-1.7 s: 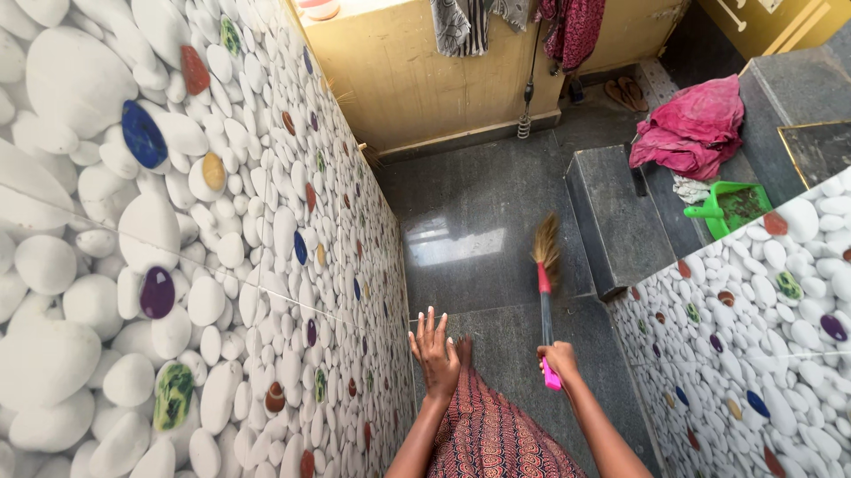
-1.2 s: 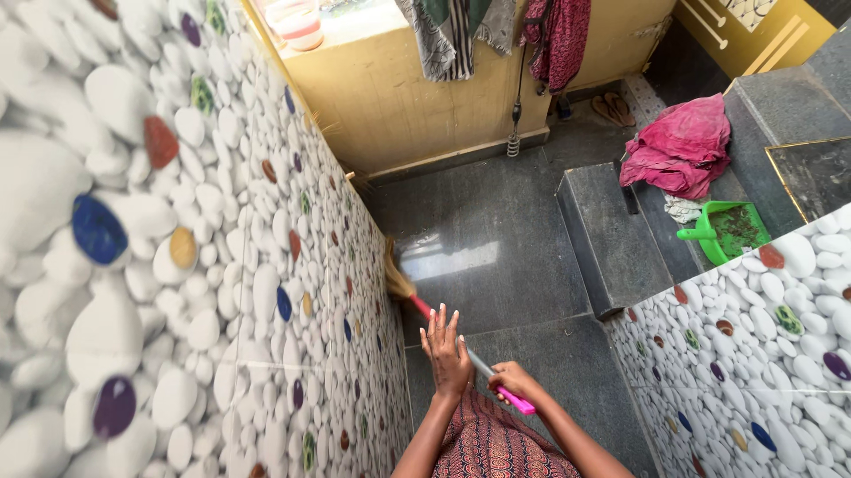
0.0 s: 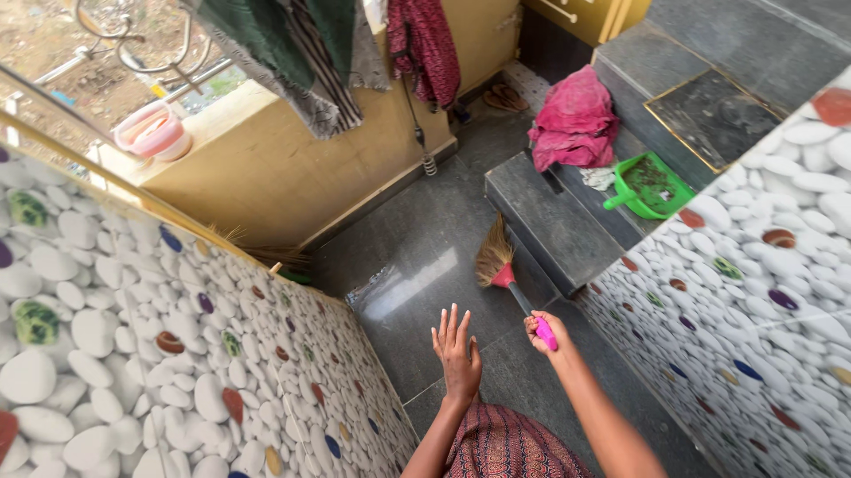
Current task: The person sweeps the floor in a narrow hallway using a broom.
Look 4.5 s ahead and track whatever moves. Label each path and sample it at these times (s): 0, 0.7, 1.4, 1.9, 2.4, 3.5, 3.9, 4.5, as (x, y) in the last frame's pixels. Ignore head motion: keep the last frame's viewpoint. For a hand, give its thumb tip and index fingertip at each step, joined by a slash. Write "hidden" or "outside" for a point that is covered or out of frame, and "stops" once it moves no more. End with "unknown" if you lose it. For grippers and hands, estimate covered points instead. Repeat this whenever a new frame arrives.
grass broom with pink and grey handle: (515, 288) (535, 334) (496, 336) (473, 257) (487, 290) (521, 317) (536, 347) (496, 375)
left hand: (471, 339)/(468, 311) (501, 384)/(499, 357) (474, 369)/(469, 343) (453, 347)/(447, 321) (456, 339)/(452, 314) (488, 356)/(487, 331) (505, 408)/(505, 378) (494, 437)/(486, 410)
right hand: (529, 307)/(530, 314) (558, 375)/(547, 376) (508, 384)/(513, 388) (499, 303)/(494, 305) (507, 341)/(502, 340) (541, 383)/(538, 383) (544, 398)/(551, 405) (543, 472)/(546, 469)

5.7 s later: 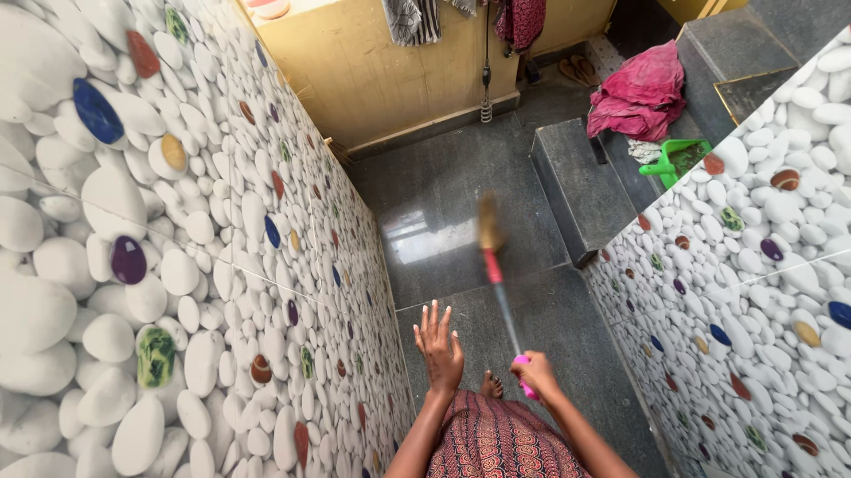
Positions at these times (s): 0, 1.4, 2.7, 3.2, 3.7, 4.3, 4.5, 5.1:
grass broom with pink and grey handle: (499, 285) (428, 280) (549, 287) (560, 315) (575, 354) (578, 371) (588, 382) (501, 395)
left hand: (453, 334)/(448, 309) (450, 322)/(448, 296) (483, 331)/(484, 306) (489, 346)/(492, 321) (511, 385)/(515, 356) (524, 404)/(529, 376) (528, 412)/(532, 384) (515, 456)/(511, 426)
right hand: (510, 367)/(513, 367) (470, 348)/(471, 344) (548, 322)/(553, 327) (563, 344)/(564, 353) (575, 391)/(577, 400) (577, 414)/(577, 419) (586, 432)/(587, 439) outside/(534, 477)

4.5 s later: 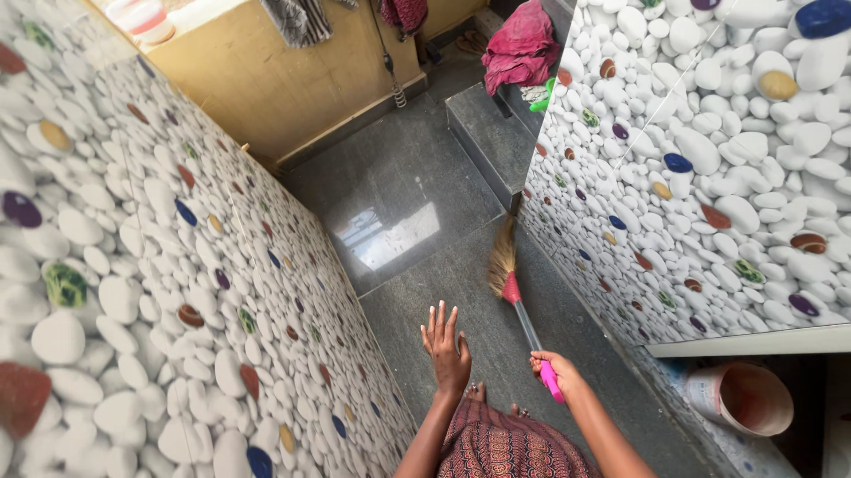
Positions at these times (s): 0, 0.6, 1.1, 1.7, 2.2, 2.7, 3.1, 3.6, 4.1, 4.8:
grass broom with pink and grey handle: (519, 305) (443, 335) (451, 353) (432, 329) (424, 348) (505, 309) (513, 302) (543, 312) (563, 333) (489, 349)
left hand: (460, 335)/(455, 309) (458, 374)/(447, 349) (437, 398)/(422, 374) (429, 403)/(416, 379) (418, 403)/(403, 382) (438, 392)/(425, 369) (477, 377)/(468, 352) (500, 385)/(495, 357) (507, 387)/(502, 359) (497, 392)/(488, 367)
right hand: (527, 348)/(529, 354) (492, 400)/(487, 395) (485, 385)/(483, 389) (465, 391)/(462, 377) (460, 378)/(456, 378) (513, 348)/(513, 352) (534, 341)/(531, 344) (561, 362)/(557, 364) (565, 367)/(564, 368) (533, 403)/(530, 387)

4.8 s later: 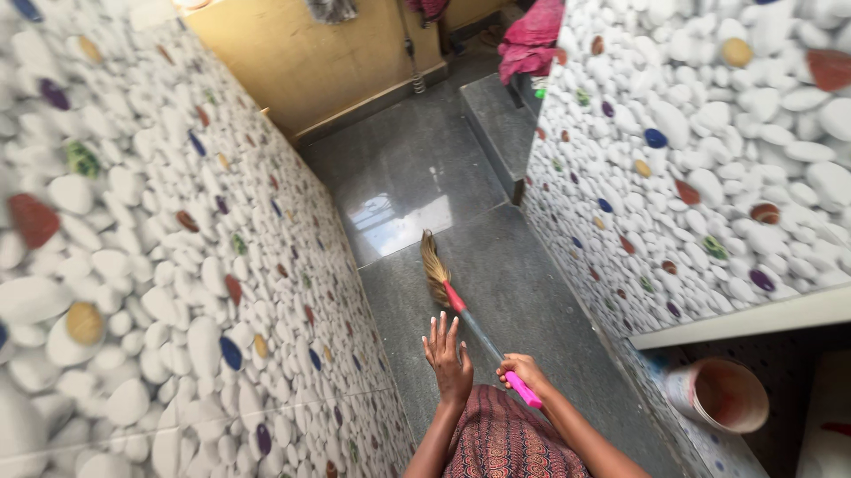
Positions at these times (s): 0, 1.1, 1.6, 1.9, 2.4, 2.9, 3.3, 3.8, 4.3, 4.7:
grass broom with pink and grey handle: (463, 311) (399, 361) (492, 316) (448, 337) (452, 393) (497, 366) (425, 447) (523, 398) (462, 471) (521, 473)
left hand: (462, 345)/(456, 320) (418, 378)/(403, 355) (418, 397)/(405, 374) (416, 405)/(402, 382) (419, 431)/(403, 409) (426, 453)/(411, 429) (453, 461)/(438, 436) outside/(464, 451) outside outside
right hand: (497, 363)/(498, 350) (451, 397)/(446, 398) (499, 374)/(501, 374) (478, 401)/(479, 405) (501, 436)/(499, 437) (514, 435)/(516, 437) outside (545, 456)/(544, 461) outside outside

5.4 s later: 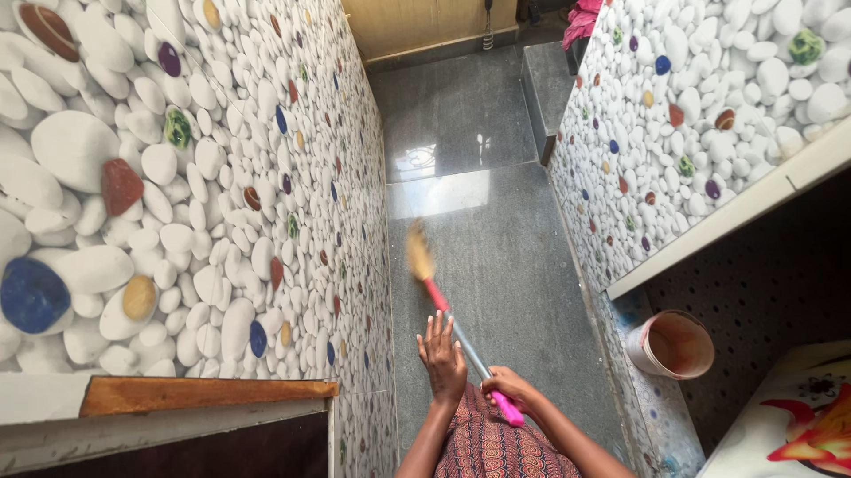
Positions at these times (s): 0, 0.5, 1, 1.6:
grass broom with pink and grey handle: (445, 312) (475, 283) (437, 239) (465, 227)
left hand: (456, 345)/(449, 319) (436, 304)/(428, 279) (424, 277)/(419, 252) (422, 257)/(419, 233)
right hand: (477, 387)/(480, 380) (496, 340)/(497, 341) (457, 305)/(458, 304) (479, 269)/(478, 272)

